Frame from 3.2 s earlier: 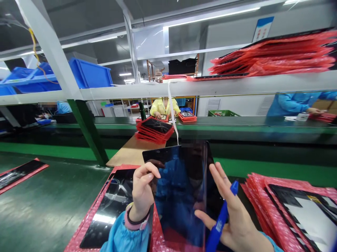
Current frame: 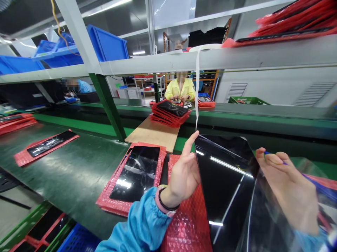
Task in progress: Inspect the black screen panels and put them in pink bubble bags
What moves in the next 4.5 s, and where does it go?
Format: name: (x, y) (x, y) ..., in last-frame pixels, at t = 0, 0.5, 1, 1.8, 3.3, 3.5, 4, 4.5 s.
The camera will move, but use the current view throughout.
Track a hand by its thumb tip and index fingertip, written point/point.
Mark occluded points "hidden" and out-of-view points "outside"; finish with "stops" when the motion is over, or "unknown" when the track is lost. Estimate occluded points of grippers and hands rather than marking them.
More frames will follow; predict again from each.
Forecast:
black screen panel: (233, 197) (226, 212) (196, 211) (197, 208) (133, 180) (134, 181) (133, 178) (133, 178)
pink bubble bag: (189, 213) (189, 213) (189, 213) (202, 220) (133, 183) (135, 184) (133, 181) (133, 181)
blue pen: (286, 181) (281, 184) (216, 180) (252, 192) (273, 233) (254, 231) (258, 230) (259, 226)
left hand: (196, 154)/(198, 133) (188, 156)/(182, 139) (167, 185)/(167, 177) (179, 185)/(170, 177) (129, 161)/(129, 157) (139, 162)/(139, 155) (179, 196)/(179, 184) (184, 185)/(178, 182)

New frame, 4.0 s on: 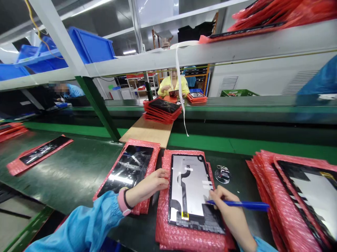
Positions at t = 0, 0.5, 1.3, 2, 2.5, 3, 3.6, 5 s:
black screen panel: (193, 191) (192, 190) (191, 182) (197, 147) (220, 141) (199, 143) (175, 132) (189, 166)
blue pen: (238, 204) (239, 201) (272, 218) (257, 168) (276, 177) (259, 178) (230, 182) (257, 188)
left hand: (170, 184)/(170, 174) (175, 175)/(170, 173) (182, 166)/(182, 156) (201, 178)/(213, 166) (179, 135)/(177, 140) (151, 129)/(152, 127) (133, 128)/(134, 127) (147, 133)/(153, 140)
right hand: (211, 189)/(222, 204) (220, 183)/(219, 189) (235, 183)/(228, 184) (231, 151)/(219, 153) (245, 156)/(235, 144) (220, 160)/(215, 147) (197, 167)/(199, 141) (212, 164)/(208, 158)

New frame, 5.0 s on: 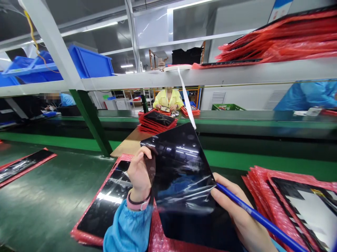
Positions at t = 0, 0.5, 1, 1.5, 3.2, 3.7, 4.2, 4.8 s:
black screen panel: (187, 190) (184, 190) (181, 190) (178, 188) (213, 196) (214, 195) (224, 196) (208, 197)
blue pen: (258, 217) (227, 209) (225, 213) (221, 212) hidden (265, 174) (269, 167) (250, 170)
left hand: (142, 153)/(148, 160) (145, 159)/(152, 166) (145, 159)/(153, 166) (143, 159)/(151, 164) (190, 195)/(159, 156) (195, 197)/(186, 169) (200, 211)/(189, 182) (184, 187)/(182, 154)
right hand: (210, 188)/(205, 180) (197, 200)/(207, 165) (200, 200)/(217, 178) (199, 202)/(200, 183) unknown

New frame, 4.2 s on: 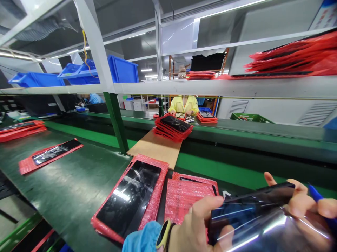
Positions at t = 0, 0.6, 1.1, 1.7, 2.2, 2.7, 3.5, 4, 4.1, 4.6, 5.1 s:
black screen panel: (255, 225) (233, 221) (229, 219) (235, 236) (224, 248) outside (199, 248) (192, 237) (189, 236) (152, 203) (123, 195)
pink bubble bag: (184, 203) (184, 203) (184, 203) (184, 203) (184, 203) (184, 203) outside (194, 244) (189, 243) (152, 208) (123, 199)
blue pen: (322, 205) (290, 202) (300, 211) (313, 222) (264, 208) (216, 216) outside outside outside (305, 240) (286, 118)
white tape roll: (211, 78) (211, 78) (211, 78) (211, 78) (211, 78) (211, 78) (260, 237) (266, 240) (264, 236) (263, 189) (245, 91)
left hand: (222, 235)/(210, 199) (210, 205)/(206, 167) (198, 173)/(198, 162) (193, 165)/(197, 161) (176, 174)/(176, 166) (171, 215)/(164, 201) (179, 214)/(174, 207) (173, 201)/(172, 188) (171, 199)/(169, 186) (140, 182)/(141, 170) (126, 175)/(131, 165)
right hand: (296, 214)/(319, 213) (255, 187)/(270, 187) unknown

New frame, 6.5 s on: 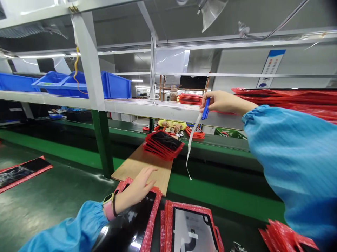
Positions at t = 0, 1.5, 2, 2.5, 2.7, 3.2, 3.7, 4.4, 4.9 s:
black screen panel: (194, 239) (194, 239) (194, 239) (194, 239) (194, 239) (194, 239) outside (208, 242) (210, 227)
blue pen: (205, 109) (212, 109) (208, 113) (216, 109) (258, 125) outside outside outside outside
left hand: (154, 180)/(158, 170) (196, 112)/(199, 111) (194, 115)/(194, 118) (195, 117)/(186, 128) (188, 137)/(182, 139) (171, 242)/(172, 229) outside (194, 225)/(188, 200) (192, 205)/(185, 184)
right hand: (201, 110)/(205, 105) (203, 108)/(209, 104) (201, 110)/(206, 104) (208, 107)/(216, 101) (236, 116)/(254, 109) outside outside outside outside

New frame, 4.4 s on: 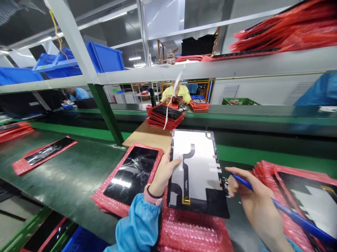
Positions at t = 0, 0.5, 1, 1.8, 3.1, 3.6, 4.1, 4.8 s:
black screen panel: (196, 172) (193, 153) (188, 146) (192, 140) (203, 140) (207, 135) (191, 133) (175, 124)
blue pen: (282, 209) (267, 200) (258, 180) (261, 176) (256, 163) (259, 176) (247, 171) (226, 179)
left hand: (183, 160)/(180, 146) (178, 142)/(174, 131) (172, 138)/(167, 128) (176, 140)/(172, 128) (193, 161)/(212, 156) (183, 144)/(184, 147) (162, 134)/(163, 134) (147, 134)/(148, 134)
right hand: (251, 177)/(229, 171) (220, 170)/(235, 190) (226, 160)/(236, 176) (220, 159)/(218, 153) (239, 150)/(224, 156) (237, 162)/(225, 157) (225, 157)/(217, 147) (200, 167)/(202, 149)

